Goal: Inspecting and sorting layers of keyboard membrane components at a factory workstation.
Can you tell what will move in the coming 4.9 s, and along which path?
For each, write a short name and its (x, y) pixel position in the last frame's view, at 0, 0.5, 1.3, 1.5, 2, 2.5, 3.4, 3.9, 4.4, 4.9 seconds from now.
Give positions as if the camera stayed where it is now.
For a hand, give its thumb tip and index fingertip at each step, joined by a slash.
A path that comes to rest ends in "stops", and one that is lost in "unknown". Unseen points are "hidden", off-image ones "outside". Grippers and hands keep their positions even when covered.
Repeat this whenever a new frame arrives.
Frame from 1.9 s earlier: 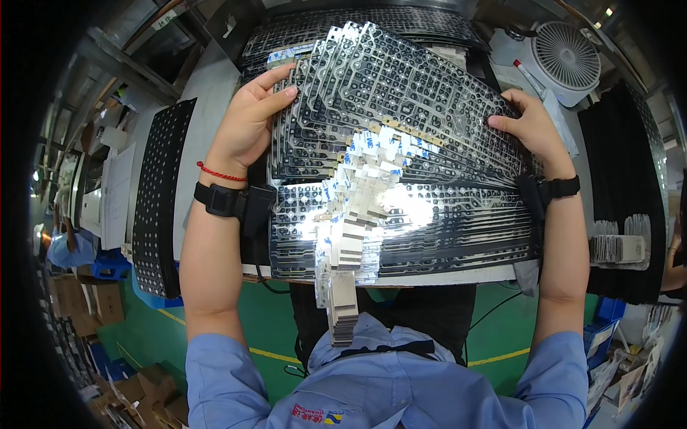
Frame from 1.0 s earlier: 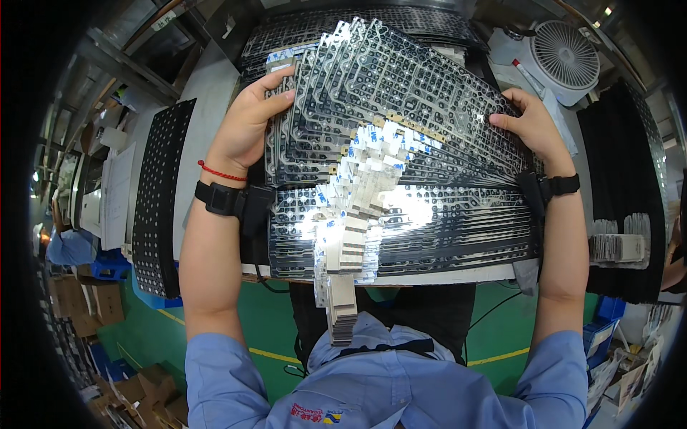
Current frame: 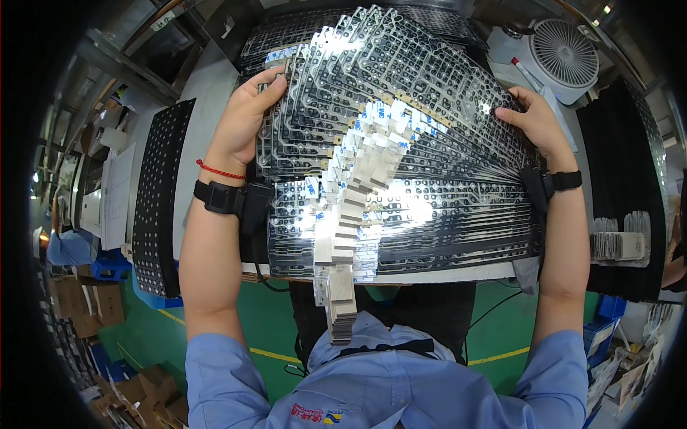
bunch of keyboard membrane sheets: (395, 100) (397, 101) (397, 105) (399, 105) (391, 121) (397, 106) (381, 88) (360, 23) stops
bunch of keyboard membrane sheets: hidden hidden hidden hidden hidden hidden hidden (391, 169) (385, 182) (401, 135)
left hand: (285, 81)/(296, 69) (286, 83)/(297, 67) (279, 76)/(298, 72) (276, 78)/(294, 79) (306, 104)/(311, 88) (311, 146)/(312, 77) (275, 83)/(284, 67) (223, 69)/(227, 64) (228, 68)/(241, 61) (301, 119)/(315, 59)
right hand: (495, 111)/(496, 103) (496, 110)/(500, 105) (502, 110)/(503, 104) (503, 109)/(505, 104) (465, 124)/(472, 100) (464, 121)/(464, 99) (503, 90)/(507, 66) (466, 139)/(461, 125) (463, 157)/(465, 136) (479, 132)/(476, 116)

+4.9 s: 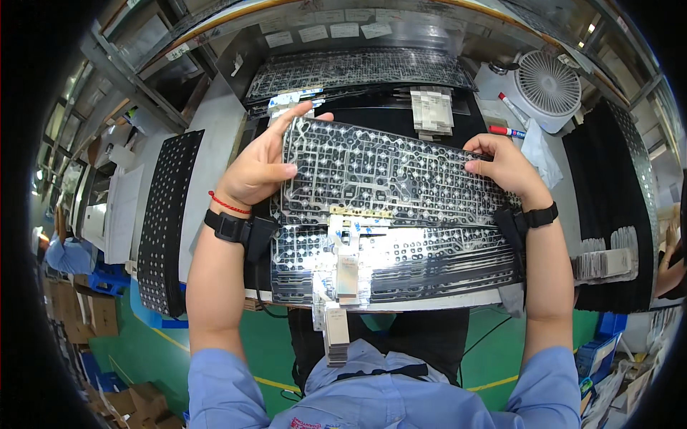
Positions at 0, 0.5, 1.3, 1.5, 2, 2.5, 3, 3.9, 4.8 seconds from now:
bunch of keyboard membrane sheets: (393, 175) (400, 157) (398, 157) (393, 156) (390, 152) (394, 164) (389, 180) (393, 180) (394, 168)
left hand: (303, 163)/(316, 106) (317, 179)/(311, 116) (318, 162)/(305, 119) (325, 166)/(307, 111) (261, 111)/(277, 110) (278, 115)/(288, 104) (308, 144)/(325, 121) (316, 139)/(318, 138) (306, 136)/(318, 122)
right hand: (465, 169)/(462, 154) (465, 161)/(458, 143) (459, 160)/(454, 136) (458, 158)/(453, 134) (459, 159)/(452, 136) (461, 164)/(453, 138) (454, 173)/(449, 149) (459, 172)/(454, 155) (458, 167)/(462, 156)

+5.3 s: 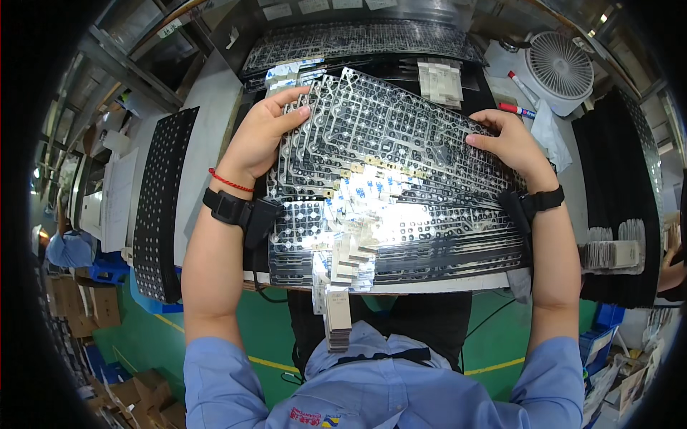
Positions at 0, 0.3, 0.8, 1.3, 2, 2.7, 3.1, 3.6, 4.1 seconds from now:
bunch of keyboard membrane sheets: (397, 142) (398, 138) (395, 139) (399, 133) (400, 130) (400, 126) (400, 125) (400, 120) (404, 114)
left hand: (308, 109)/(317, 92) (306, 112)/(316, 88) (303, 110)/(315, 88) (300, 105)/(315, 88) (297, 102)/(310, 87) (293, 99)/(306, 83) (289, 97)/(301, 81) (284, 92)/(297, 79) (281, 83)/(300, 79)
right hand: (467, 141)/(468, 125) (465, 145)/(468, 124) (465, 147)/(470, 133) (470, 142)/(475, 130) (472, 141)/(477, 129) (476, 136)/(482, 126) (479, 134)/(486, 126) (484, 129)/(491, 125) (492, 124)/(494, 118)

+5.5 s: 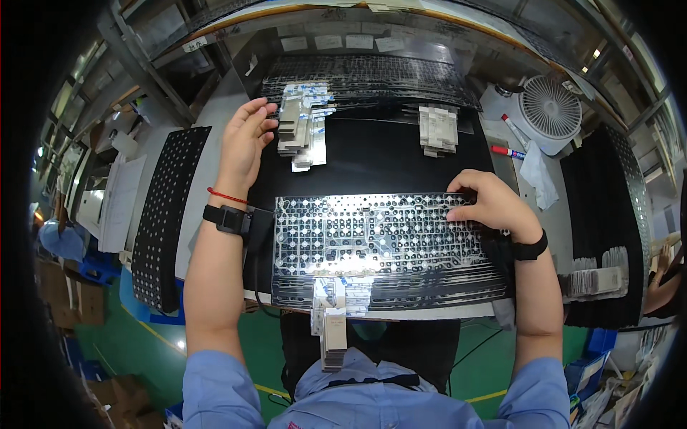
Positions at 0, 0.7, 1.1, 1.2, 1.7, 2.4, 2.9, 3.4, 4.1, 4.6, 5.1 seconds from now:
bunch of keyboard membrane sheets: (380, 231) (380, 234) (382, 235) (383, 236) (384, 235) (393, 219) (393, 219) (398, 216) (402, 214) (408, 216) (408, 216)
left hand: (260, 109)/(265, 101) (282, 119)/(298, 114) (404, 141)/(395, 132) (410, 150)/(400, 141) (383, 217)/(388, 217) (363, 388)/(362, 374) (345, 199)/(351, 189) (395, 175)/(382, 179) (406, 265)/(398, 260) (419, 291)/(424, 272) (443, 190)/(432, 177)
right hand: (451, 218)/(450, 195) (447, 218)/(451, 196) (441, 221)/(435, 198) (440, 221)/(432, 199) (437, 220)/(431, 199) (452, 209)/(449, 187) (454, 203)/(452, 182) (454, 204)/(453, 182) (454, 201)/(451, 174) (457, 180)/(455, 177) (462, 173)/(460, 169)

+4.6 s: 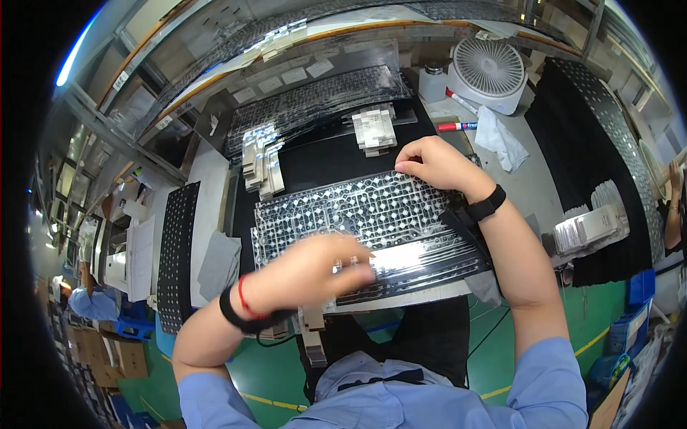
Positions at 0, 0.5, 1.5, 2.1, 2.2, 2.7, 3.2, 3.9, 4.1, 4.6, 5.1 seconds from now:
bunch of keyboard membrane sheets: (350, 217) (350, 217) (350, 217) (350, 217) (350, 217) (361, 216) (366, 213) (356, 216) stops
left hand: (366, 279)/(374, 262) (390, 183)/(382, 174) (385, 141)/(391, 139) (377, 280)/(374, 286) (366, 337)/(372, 329) (367, 224)/(362, 214) (393, 168)/(387, 173) (373, 348)/(368, 344) (366, 362)/(360, 355) (332, 258)/(324, 220) (291, 197)/(288, 194)
right hand: (400, 169)/(400, 167) (405, 162)/(404, 158) (393, 155)/(391, 149) (407, 130)/(404, 129) (401, 156)/(403, 150) (406, 189)/(408, 176) (406, 188)/(407, 174) (407, 189)/(404, 168) (409, 188)/(408, 174) (412, 189)/(414, 177) (410, 190)/(412, 178)

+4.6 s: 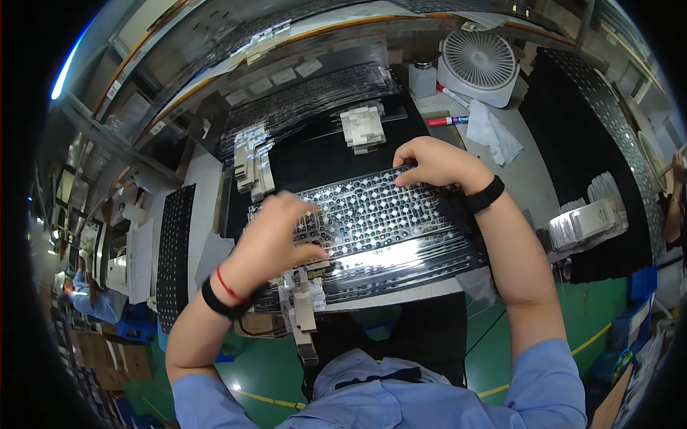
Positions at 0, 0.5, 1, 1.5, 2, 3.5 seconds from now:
bunch of keyboard membrane sheets: (347, 214) (344, 217) (339, 225) (349, 228) (358, 225) (308, 193)
left hand: (319, 258)/(310, 220) (279, 198)/(277, 194) (336, 320)/(350, 312) (360, 174)/(343, 175) (345, 175)/(323, 173) (262, 180)/(275, 161)
right hand: (400, 186)/(402, 174) (398, 187)/(400, 175) (404, 192)/(406, 181) (402, 198)/(404, 186) (399, 199)/(401, 187) (409, 168)/(407, 154)

